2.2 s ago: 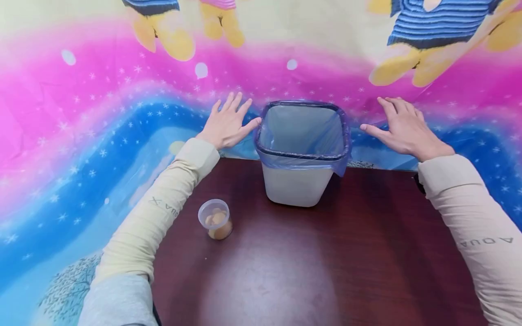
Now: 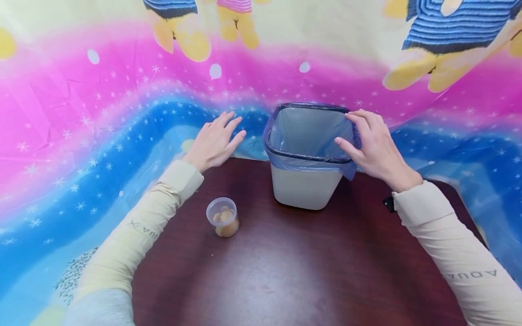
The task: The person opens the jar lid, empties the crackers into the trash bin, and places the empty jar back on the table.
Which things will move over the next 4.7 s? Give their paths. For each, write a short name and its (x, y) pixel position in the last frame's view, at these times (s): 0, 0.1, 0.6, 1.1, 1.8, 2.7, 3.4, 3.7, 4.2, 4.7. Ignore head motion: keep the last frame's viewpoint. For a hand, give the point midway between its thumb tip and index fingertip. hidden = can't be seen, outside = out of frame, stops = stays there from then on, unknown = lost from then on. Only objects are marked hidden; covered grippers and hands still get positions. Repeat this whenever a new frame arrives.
left hand: (246, 124) (244, 126) (235, 139) (235, 151) (226, 169) (221, 190) (218, 196) (219, 200) stops
right hand: (345, 128) (340, 130) (310, 149) (285, 169) (266, 184) (248, 198) (237, 205) (234, 206) stops

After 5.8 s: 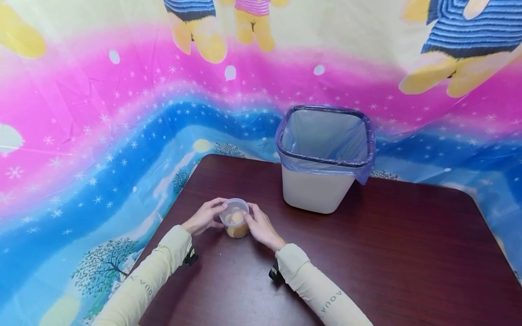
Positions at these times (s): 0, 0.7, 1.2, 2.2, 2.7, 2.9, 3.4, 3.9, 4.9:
clear plastic cracker jar: (236, 221) (245, 224) (251, 226) (262, 227) (267, 228) (270, 228) (276, 229) (279, 230) (288, 232)
round translucent jar lid: (234, 212) (243, 215) (250, 217) (262, 219) (267, 220) (270, 220) (275, 221) (279, 222) (289, 224)
left hand: (231, 205) (239, 208) (244, 210) (255, 213) (261, 214) (263, 214) (269, 215) (272, 216) (282, 219)
right hand: (246, 208) (256, 211) (262, 213) (274, 214) (279, 215) (282, 215) (288, 216) (292, 217) (301, 219)

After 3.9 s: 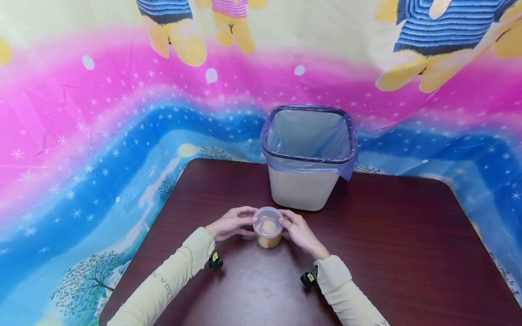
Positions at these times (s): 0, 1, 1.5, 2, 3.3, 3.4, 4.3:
clear plastic cracker jar: (268, 230) (277, 231) (281, 233) (286, 233) stops
round translucent jar lid: (268, 222) (277, 223) (282, 224) (287, 225) stops
left hand: (261, 217) (270, 219) (275, 220) (280, 221) (294, 225) (295, 227) (297, 230)
right hand: (280, 216) (289, 217) (295, 218) (300, 218) (302, 228) (301, 229) (295, 229)

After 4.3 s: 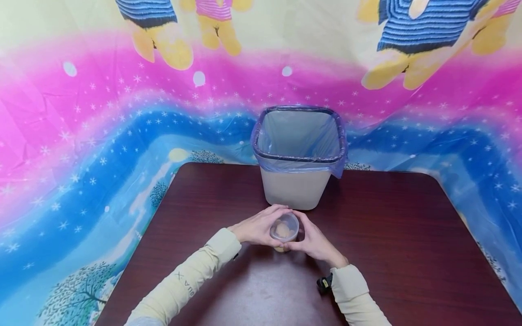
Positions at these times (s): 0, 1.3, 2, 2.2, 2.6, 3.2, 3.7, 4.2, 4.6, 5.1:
left hand: (291, 229) (286, 228) (283, 228) (282, 227) (280, 227) (279, 227) (279, 225) (285, 227) (292, 229) (293, 230)

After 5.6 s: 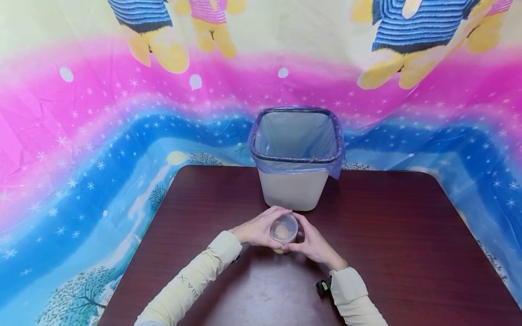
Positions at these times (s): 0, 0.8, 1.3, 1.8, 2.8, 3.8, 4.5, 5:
left hand: (291, 231) (288, 231) (284, 230) (281, 230) (274, 226) (277, 227) (286, 230) (289, 230)

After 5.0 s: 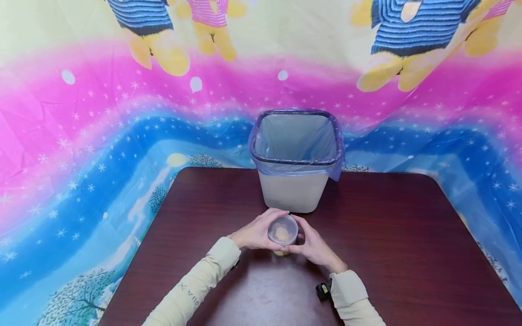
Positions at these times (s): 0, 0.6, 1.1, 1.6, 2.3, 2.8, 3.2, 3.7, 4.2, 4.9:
left hand: (289, 232) (292, 233) (291, 232) (287, 232) (277, 230) (274, 228) (275, 228) (282, 231) (288, 232) (290, 232)

